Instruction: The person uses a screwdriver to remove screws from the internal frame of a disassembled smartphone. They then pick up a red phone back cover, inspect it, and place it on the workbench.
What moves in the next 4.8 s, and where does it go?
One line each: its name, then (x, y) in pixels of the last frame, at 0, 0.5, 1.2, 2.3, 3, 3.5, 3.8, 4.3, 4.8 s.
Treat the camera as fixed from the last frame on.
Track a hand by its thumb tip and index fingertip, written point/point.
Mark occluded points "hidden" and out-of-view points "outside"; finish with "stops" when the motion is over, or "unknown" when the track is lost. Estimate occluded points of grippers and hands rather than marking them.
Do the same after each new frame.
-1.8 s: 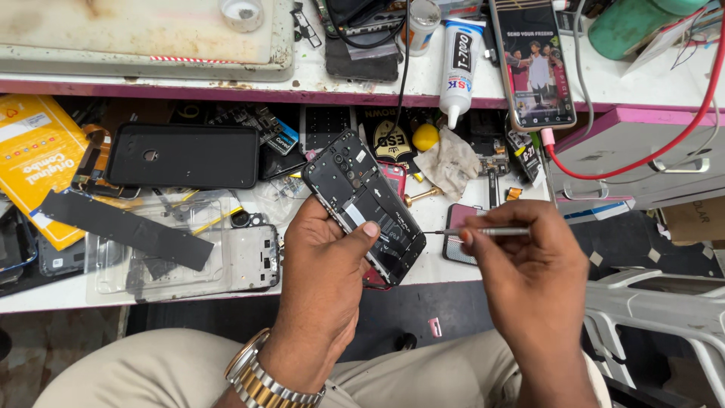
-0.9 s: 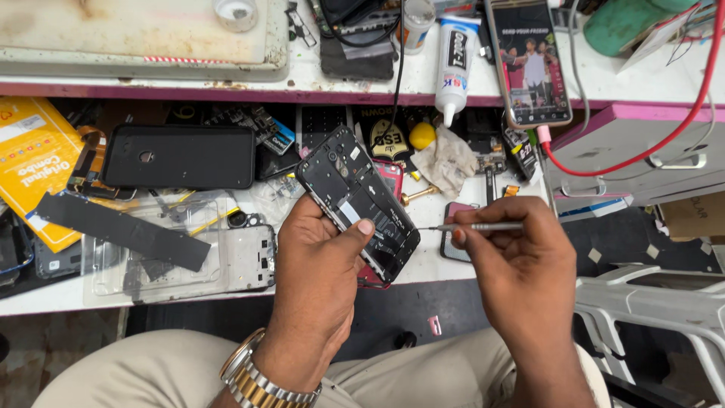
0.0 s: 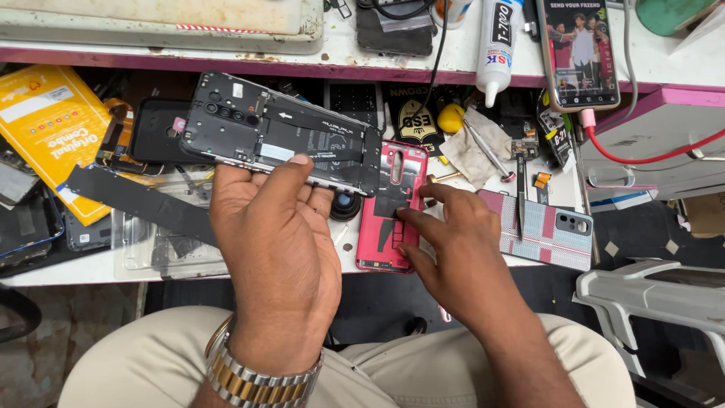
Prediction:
black smartphone with exposed internal frame: (283, 135) (291, 139) (296, 136) (295, 132) (330, 144) (392, 184) (415, 196) (420, 195) (461, 251)
red phone back cover: (391, 207) (387, 211) (397, 206) (459, 174) (504, 169) (466, 191) (455, 182) (425, 193) (463, 251)
small black SIM tray: (398, 235) (405, 231) (476, 189) hidden (480, 186) stops
left hand: (302, 159)/(279, 133) (305, 163)/(289, 140) (306, 159)/(287, 142) (303, 157)/(284, 145) (317, 151)/(316, 126) (379, 165)/(388, 147) (372, 156)/(421, 156) (376, 168)/(414, 172) (444, 198)/(469, 232)
right hand: (405, 251)/(401, 216) (404, 244)/(396, 211) (437, 221)/(449, 222) (462, 216)/(489, 175) (528, 212)/(520, 163) (470, 254)/(489, 191) (451, 251)/(477, 192) (403, 253)/(433, 198) (521, 200)/(513, 180)

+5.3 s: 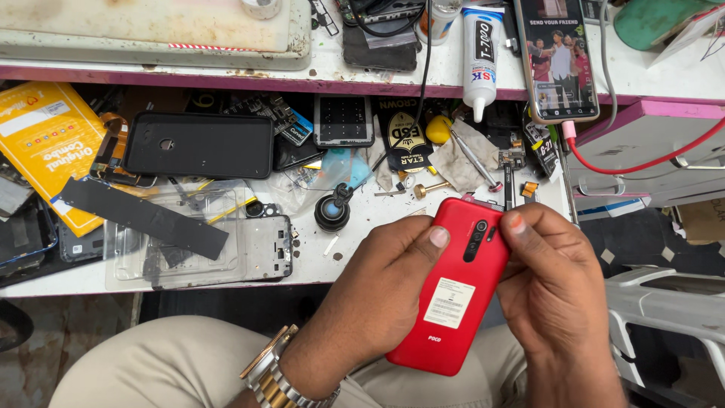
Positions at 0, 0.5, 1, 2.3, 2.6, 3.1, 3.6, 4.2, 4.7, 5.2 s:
black smartphone with exposed internal frame: (451, 286) (490, 235) (504, 231) (512, 225) (484, 221) (504, 260) (539, 259) (555, 244) (529, 250) (541, 238)
red phone back cover: (453, 287) (494, 240) (508, 236) (511, 233) (478, 234) (504, 265) (543, 268) (554, 252) (531, 258) (541, 247)
left hand: (444, 228)/(446, 266) (463, 254)/(460, 238) (460, 244)/(455, 221) (462, 253)/(457, 200) (455, 247)/(455, 215) (483, 273)/(483, 244) (505, 283)/(503, 262) (485, 259)/(494, 232) (475, 244)/(477, 236) (476, 252)/(474, 226)
right hand: (519, 214)/(507, 227) (540, 244)/(528, 227) (554, 248)/(540, 238) (564, 246)/(574, 234) (528, 237)/(567, 190) (534, 281)/(508, 258) (554, 282)/(550, 256) (632, 264)/(605, 246) (561, 268)/(557, 255) (643, 269)/(614, 267)

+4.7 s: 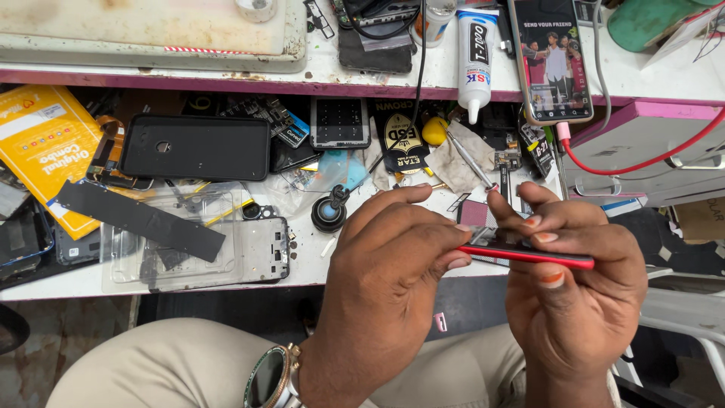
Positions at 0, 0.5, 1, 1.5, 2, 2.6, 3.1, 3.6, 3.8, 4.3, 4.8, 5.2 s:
black smartphone with exposed internal frame: (521, 248) (534, 236) (511, 239) (471, 228) (397, 122) (424, 128) (416, 149) (387, 164) (385, 165) (382, 163) (415, 171) (421, 177)
red phone back cover: (523, 256) (534, 245) (511, 251) (471, 235) (397, 122) (424, 128) (422, 149) (405, 159) (407, 160) (423, 160) (464, 173) (466, 177)
small black SIM tray: (458, 203) (458, 203) (458, 203) (458, 203) (455, 205) (500, 203) (527, 219) (503, 244) (481, 242) (465, 239) (463, 249) (466, 260)
printed clear screen protective film: hidden hidden hidden hidden hidden hidden hidden (383, 164) (380, 165) (379, 163) (413, 171) (418, 177)
left hand: (468, 243)/(469, 235) (469, 251)/(466, 225) (480, 261)/(449, 247) (437, 230)/(409, 213) (347, 172)/(349, 151) (330, 168)/(403, 146) (397, 213)/(398, 151) (426, 222)/(393, 156) (426, 220)/(386, 154) (433, 218)/(379, 147) (452, 234)/(396, 147) (455, 243)/(408, 147)
right hand: (554, 266)/(549, 253) (635, 266)/(607, 264) (597, 272)/(577, 263) (532, 268)/(552, 226) (461, 211)/(457, 193) (510, 218)/(513, 207) (531, 231)/(547, 203) (530, 264)/(536, 254) (503, 266)/(538, 244) (492, 248)/(499, 246) (470, 265)/(487, 232) (477, 269)/(481, 243)

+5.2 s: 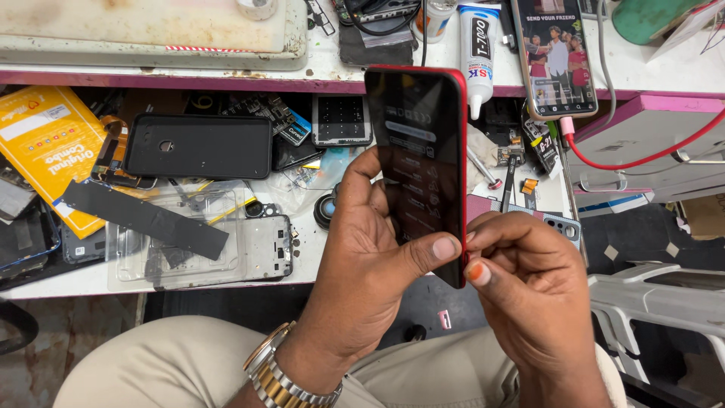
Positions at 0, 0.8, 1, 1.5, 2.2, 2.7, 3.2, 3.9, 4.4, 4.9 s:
black smartphone with exposed internal frame: (419, 173) (507, 220) (483, 238) (405, 194) (456, 267) (432, 214) (317, 172) (176, 146) (174, 153) (186, 157)
red phone back cover: (464, 173) (588, 174) (484, 210) (423, 142) (428, 242) (461, 178) (336, 137) (185, 96) (180, 104) (195, 109)
printed clear screen protective film: (417, 173) (507, 220) (483, 240) (405, 194) (459, 265) (448, 241) hidden hidden hidden hidden
left hand: (453, 239)/(406, 143) (444, 266)/(461, 173) (429, 256)/(437, 161) (370, 177)/(352, 124) (458, 290)/(462, 250) (400, 227)/(412, 167) (292, 177)/(279, 166) (186, 171)/(146, 167) (182, 175)/(145, 166) (193, 173)/(158, 152)
right hand: (477, 266)/(481, 240) (551, 245)/(570, 176) (553, 219)/(586, 168) (492, 246)/(522, 191) (510, 229)/(525, 214) (499, 242)/(505, 236) (719, 210)/outside (472, 203)/(473, 191) (430, 187)/(422, 159) (378, 211)/(380, 175)

